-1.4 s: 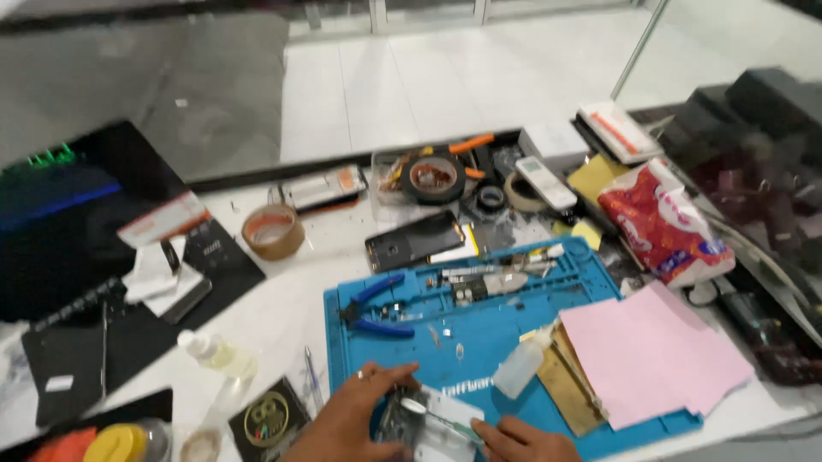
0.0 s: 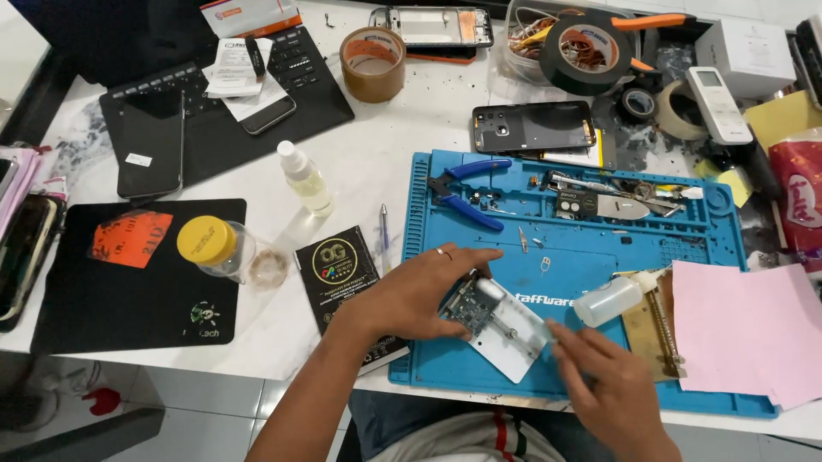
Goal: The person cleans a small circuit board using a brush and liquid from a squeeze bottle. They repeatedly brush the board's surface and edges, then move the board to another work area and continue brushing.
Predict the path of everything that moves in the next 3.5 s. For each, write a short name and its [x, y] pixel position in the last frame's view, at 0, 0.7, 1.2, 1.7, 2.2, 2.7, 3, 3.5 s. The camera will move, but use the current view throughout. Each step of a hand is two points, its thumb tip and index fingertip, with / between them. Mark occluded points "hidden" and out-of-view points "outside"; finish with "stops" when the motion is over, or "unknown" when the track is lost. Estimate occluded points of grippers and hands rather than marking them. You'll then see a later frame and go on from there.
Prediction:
phone frame with circuit board: [495, 325] [507, 325] [492, 310] [484, 294] [487, 296] [491, 303] [501, 311] [503, 334]
green and white toothbrush: [524, 309] [511, 312] [501, 311] [509, 312] [516, 314] [503, 315] [526, 309] [521, 308]
left hand: [465, 341]/[501, 254] [491, 343]/[520, 264] [478, 325]/[493, 262] [478, 281]/[481, 268] [475, 303]/[496, 277] [488, 282]/[490, 274] [496, 332]/[513, 272] [478, 347]/[517, 284]
right hand: [557, 356]/[550, 321] [549, 354]/[538, 321] [517, 345]/[527, 317] [524, 331]/[531, 318] [529, 349]/[533, 318] [531, 340]/[539, 320] [537, 348]/[545, 315] [548, 329]/[544, 322]

